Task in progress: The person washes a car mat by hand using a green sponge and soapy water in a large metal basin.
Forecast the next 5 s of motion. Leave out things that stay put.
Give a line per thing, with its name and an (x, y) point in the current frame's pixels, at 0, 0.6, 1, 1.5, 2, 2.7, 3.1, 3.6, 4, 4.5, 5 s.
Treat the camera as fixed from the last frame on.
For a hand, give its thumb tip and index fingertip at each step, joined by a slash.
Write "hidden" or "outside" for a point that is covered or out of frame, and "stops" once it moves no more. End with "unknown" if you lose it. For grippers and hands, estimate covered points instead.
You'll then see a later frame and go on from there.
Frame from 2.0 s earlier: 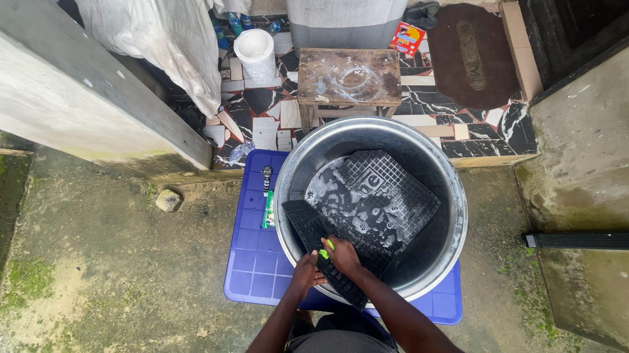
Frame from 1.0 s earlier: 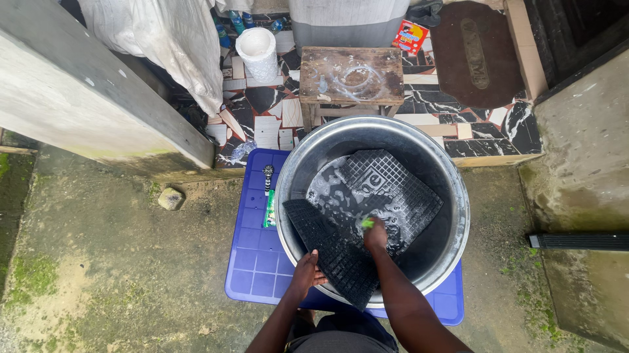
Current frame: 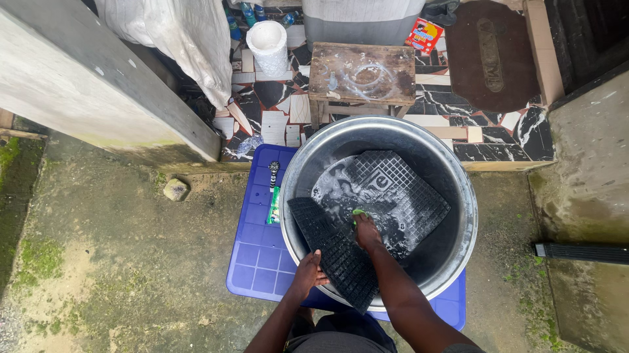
green sponge: (358, 214) (359, 248) (330, 258) (339, 263) (347, 253) hidden hidden hidden hidden hidden (352, 271)
right hand: (364, 236)/(352, 215) (354, 237)/(357, 249) (319, 249)/(326, 262) (338, 248)/(347, 262) (347, 237)/(352, 248) (335, 260)/(342, 275) (343, 260)/(349, 277) (357, 245)/(362, 254) (346, 263)/(353, 277) (348, 274)/(355, 289) (349, 253)/(354, 263)

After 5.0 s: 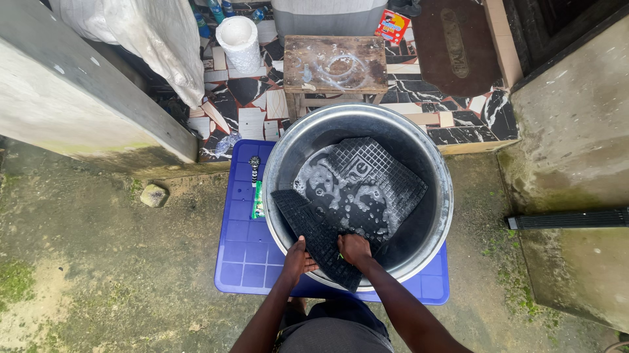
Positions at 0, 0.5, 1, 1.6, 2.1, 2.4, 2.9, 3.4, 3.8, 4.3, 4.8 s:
green sponge: (342, 255) (347, 242) (373, 205) (335, 217) (322, 230) (313, 239) (346, 246) (340, 250) (336, 252) (330, 256) (347, 247)
right hand: (338, 237)/(343, 247) (346, 227)/(351, 236) (365, 202)/(374, 202) (336, 222)/(331, 215) (306, 229)/(313, 236) (312, 224)/(318, 237) (346, 229)/(352, 239) (324, 239)/(330, 252) (312, 255)/(318, 267) (329, 236)/(334, 245) (349, 227)/(354, 236)

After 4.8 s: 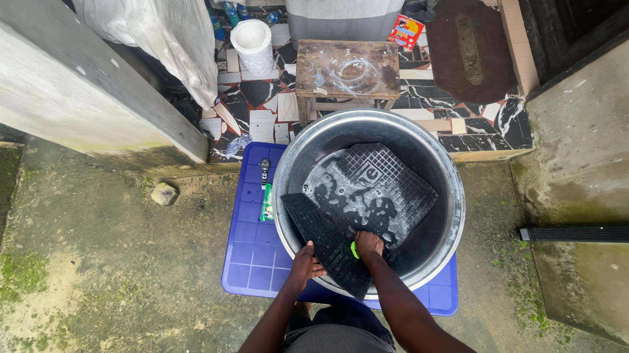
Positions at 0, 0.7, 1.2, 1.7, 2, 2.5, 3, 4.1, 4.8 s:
green sponge: (354, 250) (385, 234) (371, 223) (356, 217) (364, 230) (334, 241) (326, 245) hidden (330, 258)
right hand: (356, 230)/(361, 240) (385, 211)/(391, 220) (353, 221)/(345, 213) (363, 221)/(352, 211) (360, 219)/(359, 222) (332, 220)/(338, 239) (325, 233)/(331, 248) (327, 249)/(334, 260) (329, 245)/(336, 259)

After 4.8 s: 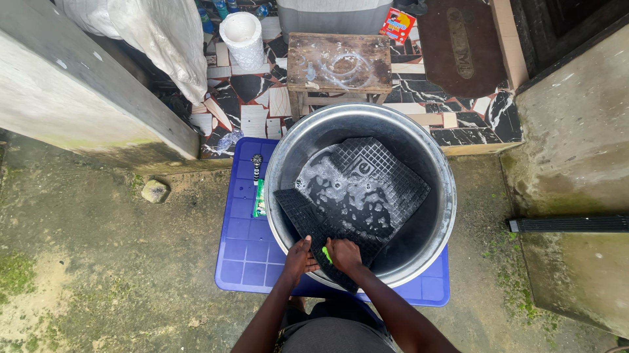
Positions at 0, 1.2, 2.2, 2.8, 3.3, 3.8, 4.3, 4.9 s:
green sponge: (327, 254) hidden (344, 255) (361, 227) (365, 200) (368, 203) (347, 227) (338, 236)
right hand: (327, 241)/(333, 255) (344, 240)/(349, 248) (342, 244)/(349, 255) (363, 215)/(368, 225) (358, 214)/(360, 196) (378, 217)/(375, 193) (349, 216)/(344, 215) (318, 240)/(325, 249)

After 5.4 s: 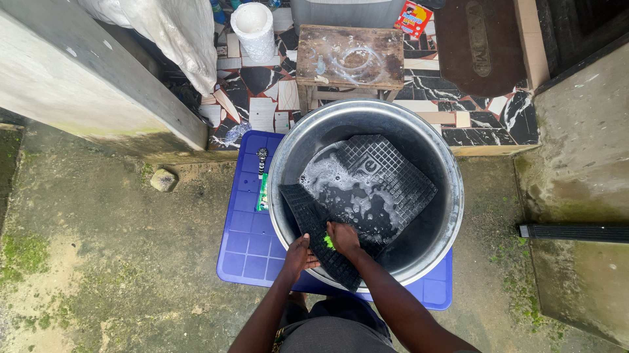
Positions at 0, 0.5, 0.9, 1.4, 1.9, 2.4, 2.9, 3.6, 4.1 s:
green sponge: (329, 241) (331, 238) (335, 254) (358, 241) (350, 256) (346, 259) (341, 255) (364, 249) (379, 212)
left hand: (306, 235)/(313, 237) (306, 234)/(313, 236) (308, 233)/(314, 234) (311, 235)/(310, 236) (308, 234)/(311, 236) (307, 238)/(308, 240) (307, 239)/(306, 247) (308, 240)/(300, 238) (313, 239)/(312, 243)
right hand: (328, 224)/(332, 233) (323, 236)/(333, 239) (331, 252)/(342, 265) (355, 239)/(363, 248) (344, 257)/(354, 265) (340, 262)/(347, 263) (336, 257)/(345, 260) (358, 231)/(365, 236) (379, 204)/(385, 195)

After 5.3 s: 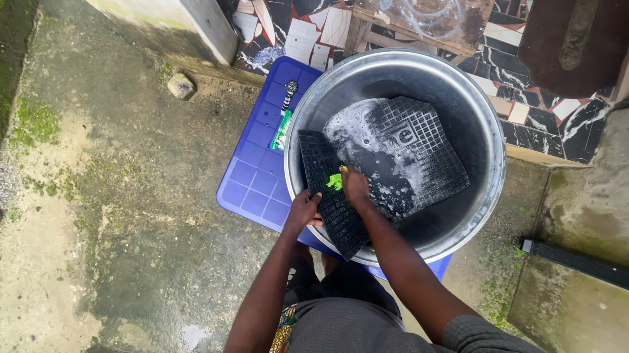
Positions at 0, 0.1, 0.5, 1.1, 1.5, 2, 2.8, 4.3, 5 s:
green sponge: (336, 180) (338, 177) (337, 179) (325, 166) (327, 177) (323, 168) (328, 183) (331, 182) (332, 170)
left hand: (319, 193)/(321, 194) (320, 193)/(321, 194) (320, 192)/(322, 193) (318, 195)/(317, 181) stops
right hand: (341, 167)/(345, 168) (338, 167)/(346, 165) (337, 179)/(339, 174) (324, 167)/(324, 161) (328, 178)/(324, 173) (324, 170)/(321, 163) (332, 184)/(325, 177) (332, 181)/(332, 175) (332, 168)/(334, 163)

